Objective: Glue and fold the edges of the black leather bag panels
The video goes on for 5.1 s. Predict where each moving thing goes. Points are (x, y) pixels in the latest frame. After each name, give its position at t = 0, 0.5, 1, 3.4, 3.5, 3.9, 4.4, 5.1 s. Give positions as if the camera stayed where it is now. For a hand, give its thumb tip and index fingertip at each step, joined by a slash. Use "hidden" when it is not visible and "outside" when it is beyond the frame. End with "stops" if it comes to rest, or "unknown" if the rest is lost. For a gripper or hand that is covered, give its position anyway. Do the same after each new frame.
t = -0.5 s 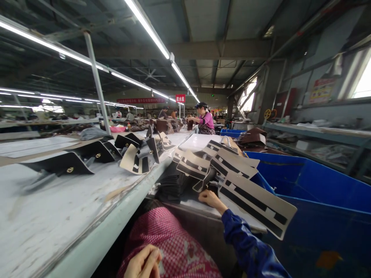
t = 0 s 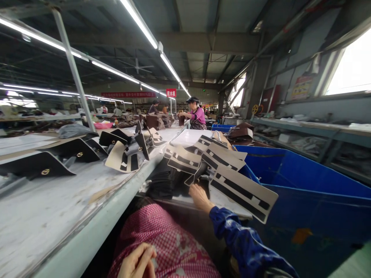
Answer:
black leather panel: (191, 189) (155, 247) (160, 235) (200, 215) (198, 213) (208, 247) (176, 267) outside
right hand: (186, 193)/(187, 188) outside (180, 209)/(176, 202) (212, 200)/(211, 193) (208, 207)/(210, 201) (204, 214)/(202, 217) (167, 243)/(156, 245) (157, 245)/(146, 247)

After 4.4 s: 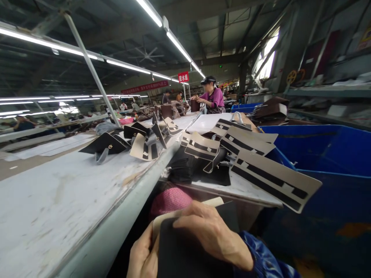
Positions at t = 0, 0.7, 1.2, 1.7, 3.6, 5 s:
black leather panel: (194, 247) (189, 256) (190, 259) (188, 258) (178, 251) (180, 223)
beige panel with black strips: hidden (164, 220) (166, 222) (163, 224) hidden (182, 197)
right hand: (184, 225)/(174, 226) (175, 226)/(165, 226) (175, 229)/(165, 229) (173, 233)/(160, 233) (179, 218)/(175, 214) (207, 196)/(209, 196)

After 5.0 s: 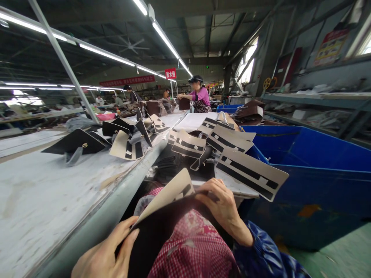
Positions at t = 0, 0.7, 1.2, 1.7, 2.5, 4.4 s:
black leather panel: (165, 224) (172, 232) (177, 229) (183, 226) (192, 224) (191, 224)
right hand: (194, 194)/(195, 194) (196, 179)/(202, 187) (206, 183)/(211, 189) (201, 180)/(207, 188) (199, 182)/(204, 190) (198, 185)/(204, 197)

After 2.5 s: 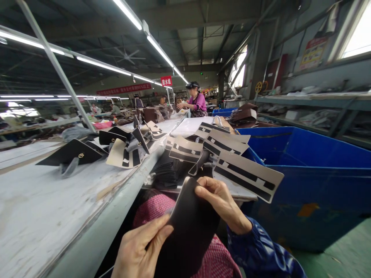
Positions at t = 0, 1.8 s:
left hand: (170, 226)/(173, 218) (171, 216)/(172, 203)

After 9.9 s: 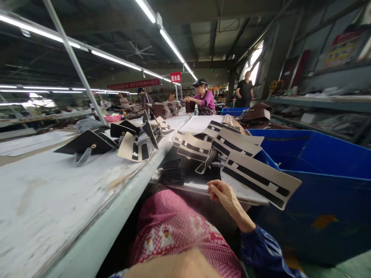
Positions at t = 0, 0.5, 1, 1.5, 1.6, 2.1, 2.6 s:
black leather panel: (202, 175) (202, 175) (202, 175) (203, 175) (206, 179) (209, 161) (190, 194)
right hand: (209, 183)/(207, 186) (213, 183)/(213, 180) (214, 181)/(214, 176) (210, 177)/(210, 172) (212, 170)/(212, 166) (231, 146)/(226, 152) (210, 180)/(210, 188)

